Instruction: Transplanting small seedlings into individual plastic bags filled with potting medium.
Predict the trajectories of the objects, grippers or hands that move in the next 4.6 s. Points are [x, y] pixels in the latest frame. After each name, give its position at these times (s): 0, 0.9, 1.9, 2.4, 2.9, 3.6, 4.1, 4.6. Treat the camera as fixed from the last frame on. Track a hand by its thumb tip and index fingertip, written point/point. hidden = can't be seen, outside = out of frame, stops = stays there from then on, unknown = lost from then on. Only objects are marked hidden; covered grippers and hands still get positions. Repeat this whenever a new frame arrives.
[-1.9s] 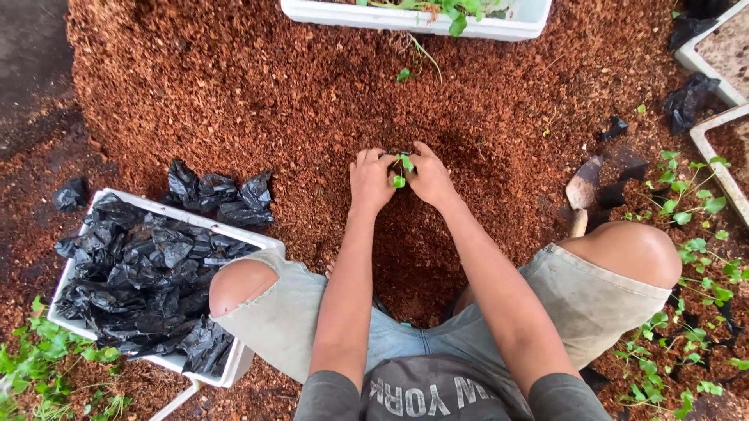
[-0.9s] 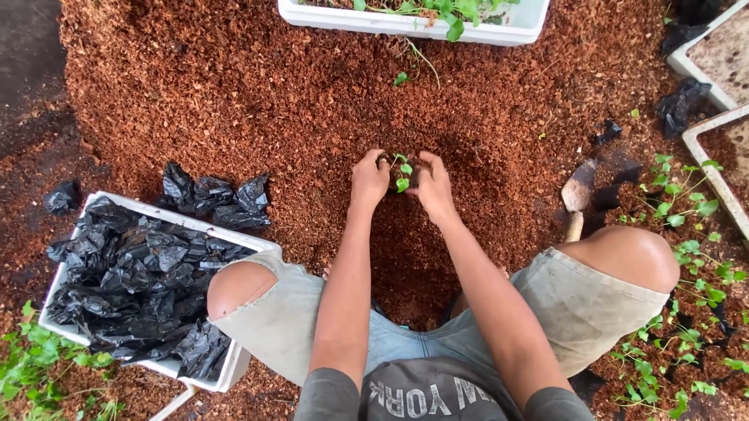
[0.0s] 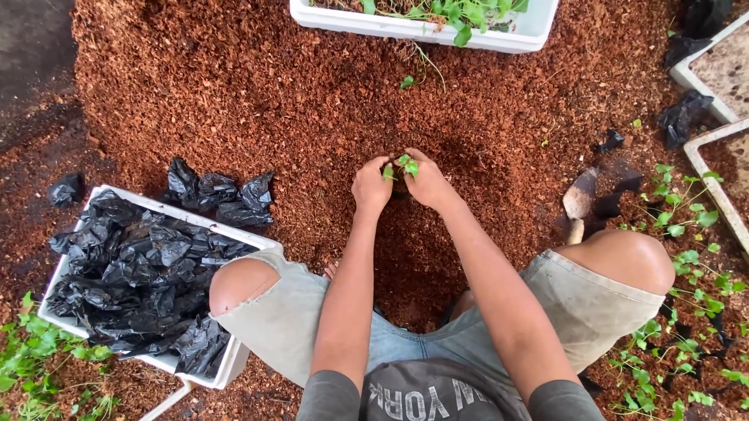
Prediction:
left hand: [388, 167]/[388, 162] [393, 168]/[394, 157] [377, 171]/[370, 163] [385, 176]/[388, 171] [393, 177]/[390, 170] [402, 167]/[396, 160] [400, 170]/[393, 165] [393, 175]/[379, 161]
right hand: [408, 172]/[400, 161] [411, 171]/[407, 162] [408, 167]/[404, 160] [406, 177]/[403, 165] [424, 172]/[418, 163] [433, 199]/[431, 191] [414, 170]/[411, 158] [421, 177]/[416, 155]

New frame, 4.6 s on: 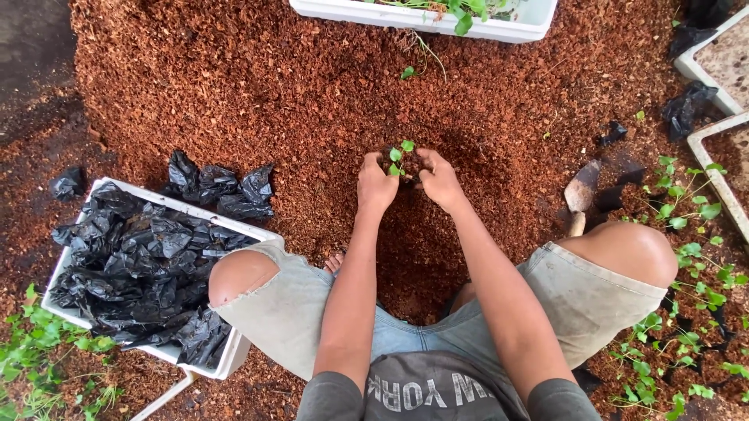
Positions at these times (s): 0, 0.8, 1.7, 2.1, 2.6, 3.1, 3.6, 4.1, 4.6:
black plastic bag with potting medium and a seedling: [403, 165] [377, 142] [361, 132] [359, 132] [365, 132] [370, 132] [369, 134] [364, 132] [370, 142]
left hand: [394, 172]/[380, 158] [356, 145]/[354, 142] [339, 138]/[339, 136] [336, 139]/[336, 135] [344, 141]/[344, 135] [348, 142]/[346, 135] [348, 144]/[347, 136] [345, 143]/[341, 137] [351, 148]/[352, 146]
right hand: [422, 174]/[418, 152] [411, 162]/[408, 140] [390, 184]/[384, 166] [381, 206]/[364, 193] [402, 158]/[403, 128] [398, 165]/[403, 130] [394, 168]/[400, 128] [375, 207]/[359, 193] [431, 181]/[430, 167]

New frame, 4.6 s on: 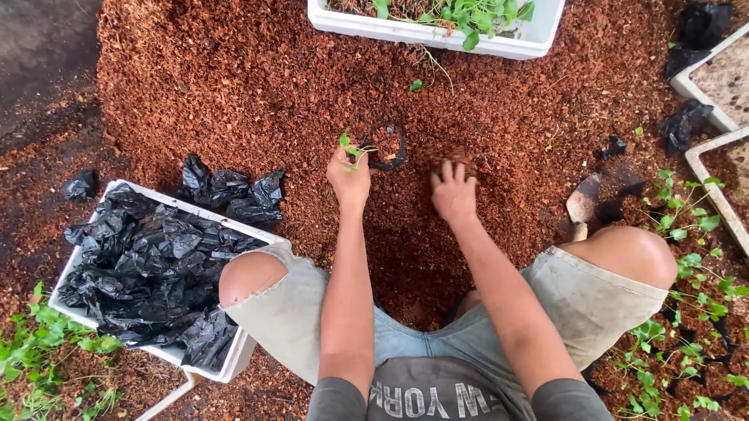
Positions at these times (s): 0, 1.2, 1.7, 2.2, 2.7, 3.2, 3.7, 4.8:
black plastic bag with potting medium and a seedling: [383, 147] [433, 176] [432, 176] [440, 176] [433, 179] stops
left hand: [365, 152]/[366, 151] [419, 177]/[416, 158] [413, 173]/[412, 157] [429, 180]/[430, 177] [431, 180]/[429, 177] [419, 178]/[419, 169] [420, 182]/[420, 169] [423, 189]/[420, 167]
right hand: [439, 189]/[438, 175] [439, 195]/[449, 179] [439, 199]/[449, 180] [461, 177]/[457, 164] [447, 163]/[436, 152] [440, 184]/[444, 176] [443, 198]/[448, 184] [453, 178]/[446, 168]

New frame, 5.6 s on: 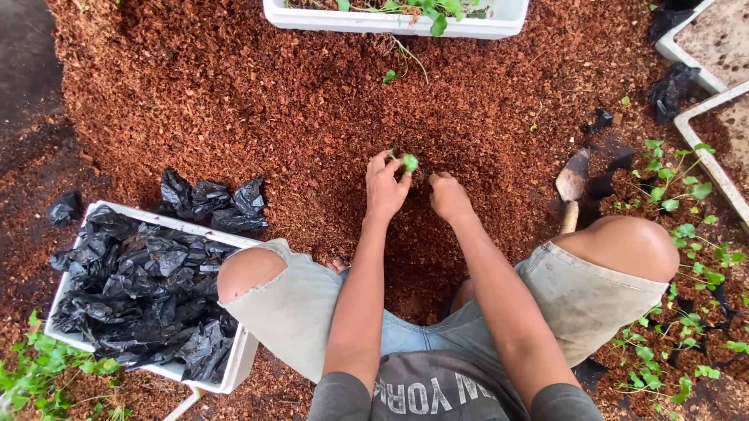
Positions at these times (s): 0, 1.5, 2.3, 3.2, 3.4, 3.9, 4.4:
left hand: [408, 174]/[406, 163] [398, 174]/[398, 161] [400, 170]/[398, 163] [396, 176]/[391, 158] [396, 172]/[393, 157] [408, 175]/[406, 170] [400, 179]/[399, 157]
right hand: [434, 197]/[430, 183] [422, 177]/[412, 166] [426, 172]/[423, 164] [426, 181]/[428, 163] [432, 186]/[435, 167] [428, 164]/[421, 154] [423, 173]/[415, 166]

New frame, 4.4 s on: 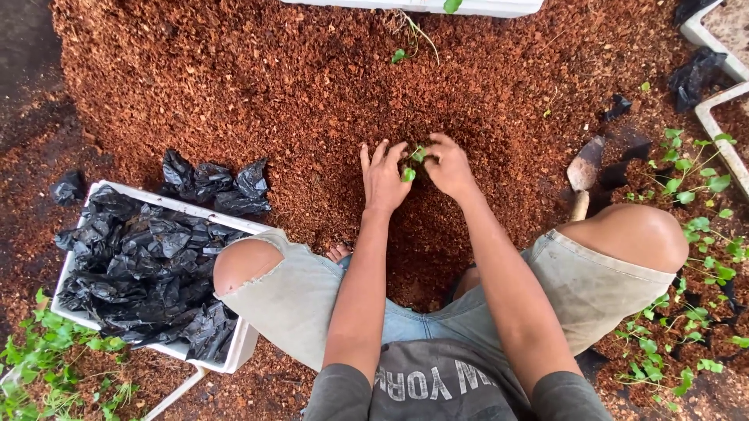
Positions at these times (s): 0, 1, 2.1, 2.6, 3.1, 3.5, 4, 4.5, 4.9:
black plastic bag with potting medium and a seedling: [414, 164] [414, 162] [411, 162] [412, 164] [412, 166] [416, 160] [501, 116] [678, 167] [627, 218]
left hand: [406, 168]/[405, 145] [406, 167]/[402, 149] [399, 167]/[398, 139] [410, 169]/[406, 152] [402, 165]/[393, 146] [406, 159]/[393, 129] [399, 148]/[398, 125] [406, 164]/[412, 148] [411, 165]/[419, 154]
right hand: [430, 162]/[422, 154] [432, 165]/[428, 151] [425, 157]/[412, 142] [420, 171]/[421, 156] [427, 163]/[435, 162] [432, 160]/[430, 170] [528, 112]/[517, 120] [693, 187]/[681, 194] [623, 230]/[612, 238]

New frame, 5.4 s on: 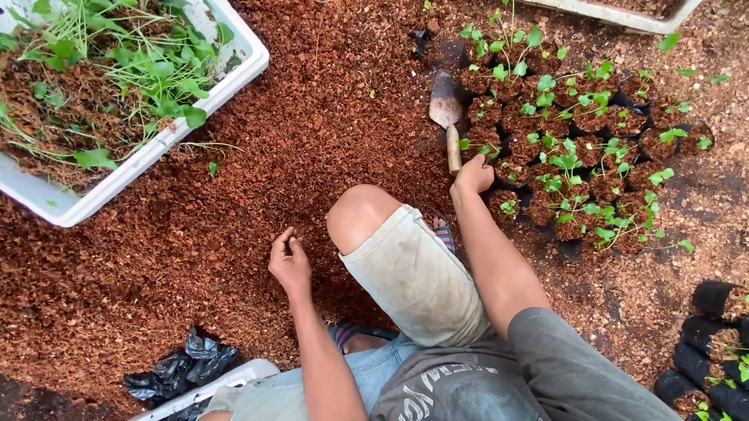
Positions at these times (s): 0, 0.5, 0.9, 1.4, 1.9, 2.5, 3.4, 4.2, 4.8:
empty crumpled black plastic bag: [201, 344] [201, 344] [201, 344] [195, 353] [185, 314] [212, 246] [251, 212] [250, 220] [251, 225]
left hand: [289, 240]/[289, 228] [279, 247]/[280, 234] [273, 248]/[267, 238] [197, 354]/[179, 363] [180, 327]/[183, 321] [187, 267]/[207, 289] [237, 233]/[237, 229] [236, 241]/[240, 234] [218, 245]/[234, 241]
right hand: [484, 155]/[476, 165] [489, 146]/[491, 155] [481, 142]/[472, 145] [423, 119]/[417, 110] [280, 171]/[265, 164] [238, 252]/[231, 241] [258, 224]/[252, 218] [253, 233]/[250, 232] [249, 251]/[249, 236]

